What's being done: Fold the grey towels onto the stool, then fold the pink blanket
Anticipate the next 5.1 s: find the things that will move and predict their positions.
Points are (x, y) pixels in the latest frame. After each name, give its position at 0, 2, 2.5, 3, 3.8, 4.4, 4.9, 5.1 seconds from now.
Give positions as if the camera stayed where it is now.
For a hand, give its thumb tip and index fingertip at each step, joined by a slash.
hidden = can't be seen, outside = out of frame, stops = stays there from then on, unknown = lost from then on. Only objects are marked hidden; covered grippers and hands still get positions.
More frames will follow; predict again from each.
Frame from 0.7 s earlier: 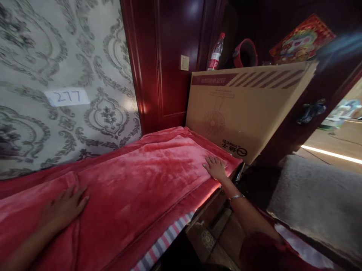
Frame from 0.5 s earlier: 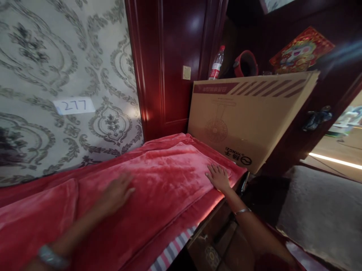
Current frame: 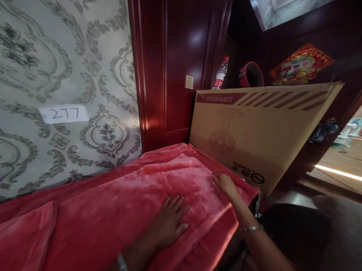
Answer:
pink plush blanket: (127, 218) (125, 212) (116, 221) (137, 208) (148, 205) (151, 208) (151, 206) (151, 205)
left hand: (187, 227)/(191, 207) (175, 216)/(174, 195) (173, 212)/(172, 191) (145, 169)/(142, 175) (142, 169)/(140, 175) stops
right hand: (212, 177)/(209, 176) (185, 155)/(186, 157) (185, 156)/(184, 157) (185, 152)/(187, 155) (190, 154)/(190, 156) (194, 159)/(195, 163) (209, 171)/(211, 174) (210, 170)/(212, 173)

